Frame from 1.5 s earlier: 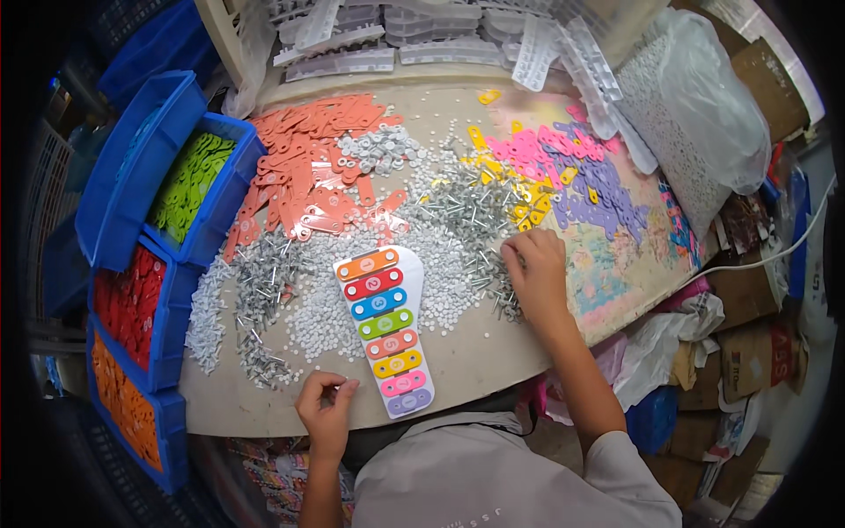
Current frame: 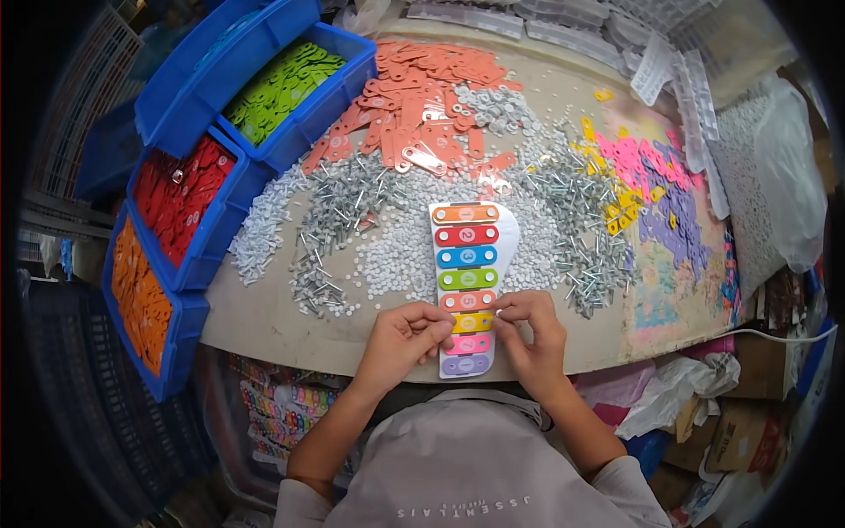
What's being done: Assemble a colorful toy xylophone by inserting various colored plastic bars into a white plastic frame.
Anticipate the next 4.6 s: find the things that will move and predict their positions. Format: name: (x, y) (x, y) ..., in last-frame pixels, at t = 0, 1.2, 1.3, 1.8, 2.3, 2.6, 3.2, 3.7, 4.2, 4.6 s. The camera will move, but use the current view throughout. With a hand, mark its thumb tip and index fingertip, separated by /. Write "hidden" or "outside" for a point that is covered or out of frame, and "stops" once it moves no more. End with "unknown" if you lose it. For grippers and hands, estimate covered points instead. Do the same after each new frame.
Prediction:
left hand: (447, 325)/(451, 322) (446, 323)/(426, 267) (444, 321)/(425, 267) (293, 270)/(292, 268) (278, 242)/(273, 240) (279, 245)/(275, 245) (384, 324)/(385, 317) stops
right hand: (500, 320)/(505, 316) (471, 325)/(473, 311) (470, 323)/(472, 309) (518, 318)/(517, 316) (589, 258)/(592, 244) (565, 241)/(571, 218) (595, 260)/(598, 254) (585, 243)/(570, 220) (618, 274)/(610, 262) (604, 247)/(598, 228)

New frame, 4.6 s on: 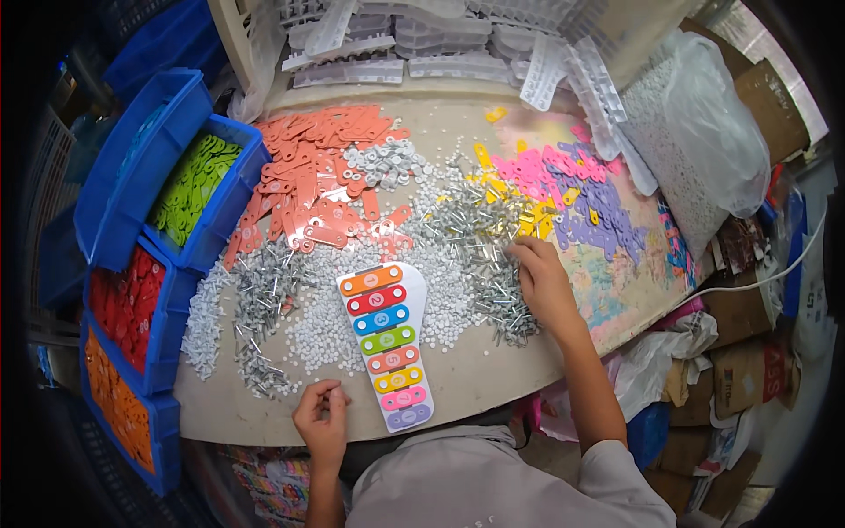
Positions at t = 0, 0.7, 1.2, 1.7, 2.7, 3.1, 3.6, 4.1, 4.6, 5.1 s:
left hand: (335, 389)/(335, 385) (331, 381)/(334, 375) (377, 376)/(384, 371) (395, 403)/(397, 401) (390, 406)/(373, 369) (340, 395)/(347, 393) (337, 394)/(344, 392) (308, 402)/(313, 401) (337, 397)/(340, 393) (338, 394)/(342, 390)
right hand: (523, 267)/(512, 251) (519, 238)/(523, 234) (531, 245)/(535, 242) (437, 393)/(432, 388) (434, 374)/(437, 377) (505, 233)/(493, 208) (525, 256)/(524, 244) (494, 260)/(493, 249) (478, 231)/(476, 212) (490, 263)/(493, 255)

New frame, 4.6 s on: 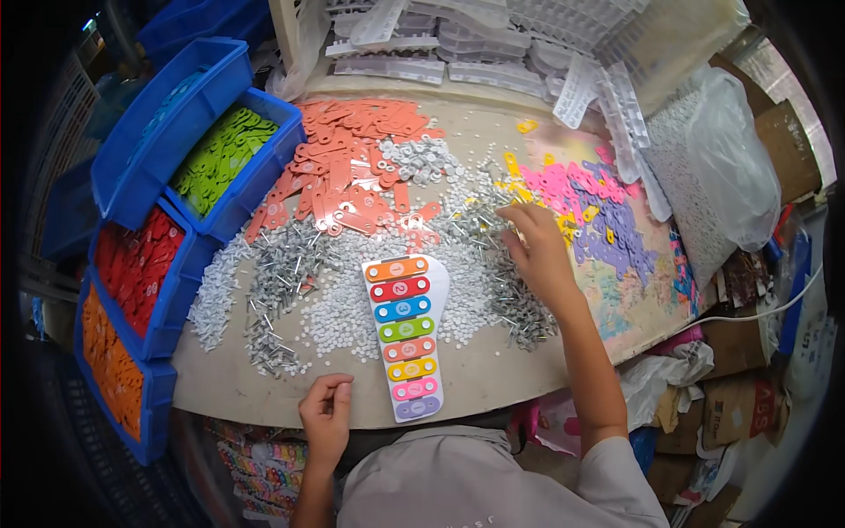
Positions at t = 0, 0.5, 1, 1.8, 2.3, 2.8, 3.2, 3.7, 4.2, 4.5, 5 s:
colorful toy xylophone: (407, 337) (407, 337) (407, 337) (407, 337) (407, 337) (407, 337) (407, 337) (407, 337) (414, 334) (417, 328) (305, 414)
left hand: (344, 383)/(348, 379) (345, 380)/(350, 377) (343, 379)/(348, 376) (338, 380)/(342, 377) (219, 341)/(218, 336) (229, 301)/(226, 294) (352, 392)/(348, 369) (406, 415)/(405, 411) (425, 402)/(395, 372) (433, 394)/(413, 369) (385, 486)/(306, 405)
right hand: (503, 235)/(504, 217) (511, 268)/(514, 260) (491, 254)/(493, 236) (524, 212)/(529, 212) (546, 265)/(545, 263) (464, 367)/(462, 368) (446, 405)/(450, 401) (443, 405)/(451, 404) (443, 400)/(450, 388) (443, 388)/(437, 375) (397, 457)/(389, 449)

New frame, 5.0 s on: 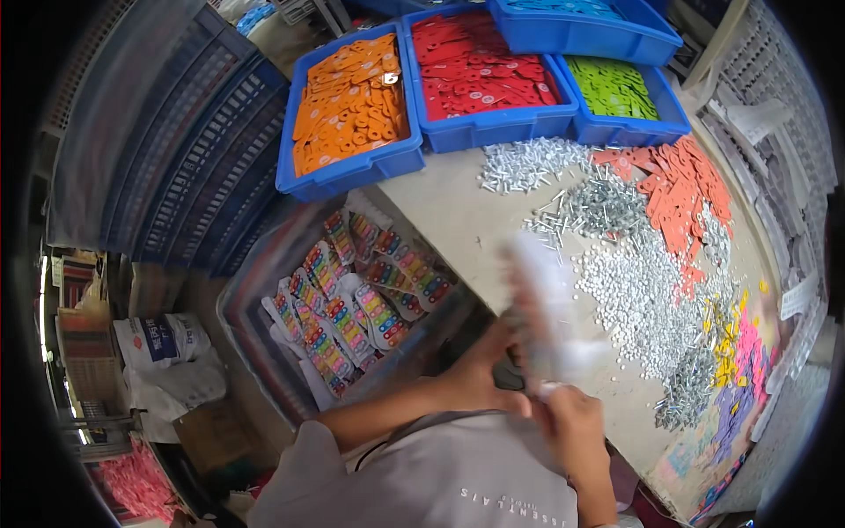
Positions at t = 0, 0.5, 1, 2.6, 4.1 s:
colorful toy xylophone: (544, 314) (383, 314) (407, 310) hidden hidden
white plastic xylophone frame: (800, 296) (800, 296) (800, 296) (800, 296) (647, 336)
left hand: (528, 422)/(535, 307) (369, 325)/(372, 295) (404, 261)/(397, 252) (388, 259)/(387, 250) (583, 351)/(590, 308)
right hand: (531, 408)/(540, 397) (607, 354)/(606, 352) (605, 354)/(604, 355) (584, 358)/(589, 357) (593, 374)/(603, 356)

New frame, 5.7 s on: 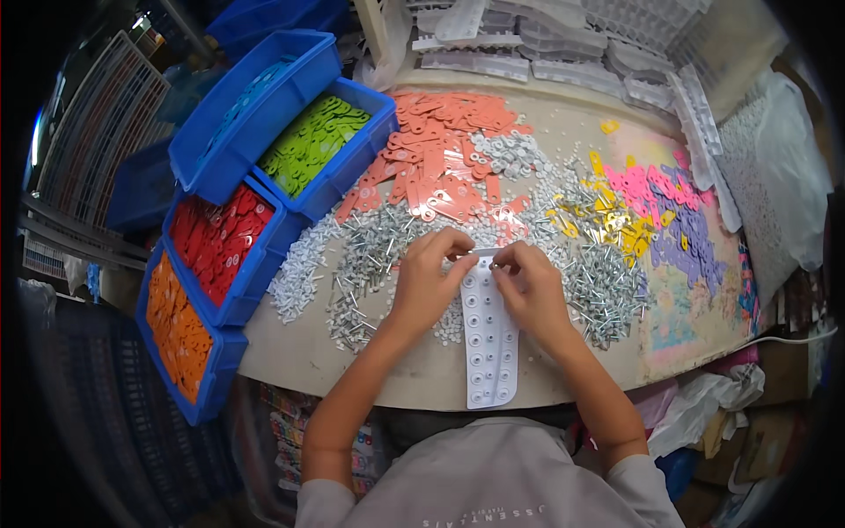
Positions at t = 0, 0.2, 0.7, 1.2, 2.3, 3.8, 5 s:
left hand: (471, 258)/(465, 248) (481, 257)/(477, 249) (470, 262)/(469, 254) (411, 261)/(409, 256) (427, 255)/(430, 243) (445, 262)/(444, 257) (462, 333)/(463, 320)
right hand: (500, 275)/(503, 263) (496, 279)/(499, 268) (497, 287)/(493, 277) (577, 306)/(580, 298) (511, 302)/(513, 294) (582, 304)/(585, 302) (503, 341)/(503, 334)

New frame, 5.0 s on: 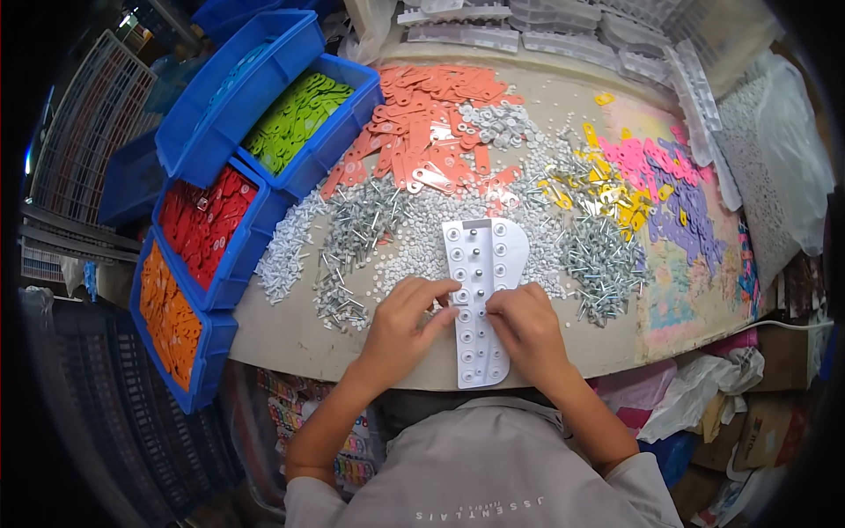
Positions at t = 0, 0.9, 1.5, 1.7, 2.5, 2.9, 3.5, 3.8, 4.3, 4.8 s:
left hand: (452, 310)/(453, 296) (481, 339)/(481, 332) (413, 208)/(411, 201) (426, 211)/(421, 207) (417, 258)/(411, 252) (406, 276)/(403, 264) (459, 354)/(459, 342) (426, 329)/(429, 319) (455, 360)/(461, 350) (477, 381)/(485, 370)
right hand: (496, 318)/(496, 311) (502, 318)/(493, 307) (518, 302)/(510, 295) (555, 277)/(545, 270) (559, 225)/(564, 219) (577, 270)/(578, 265) (496, 361)/(492, 353) stops

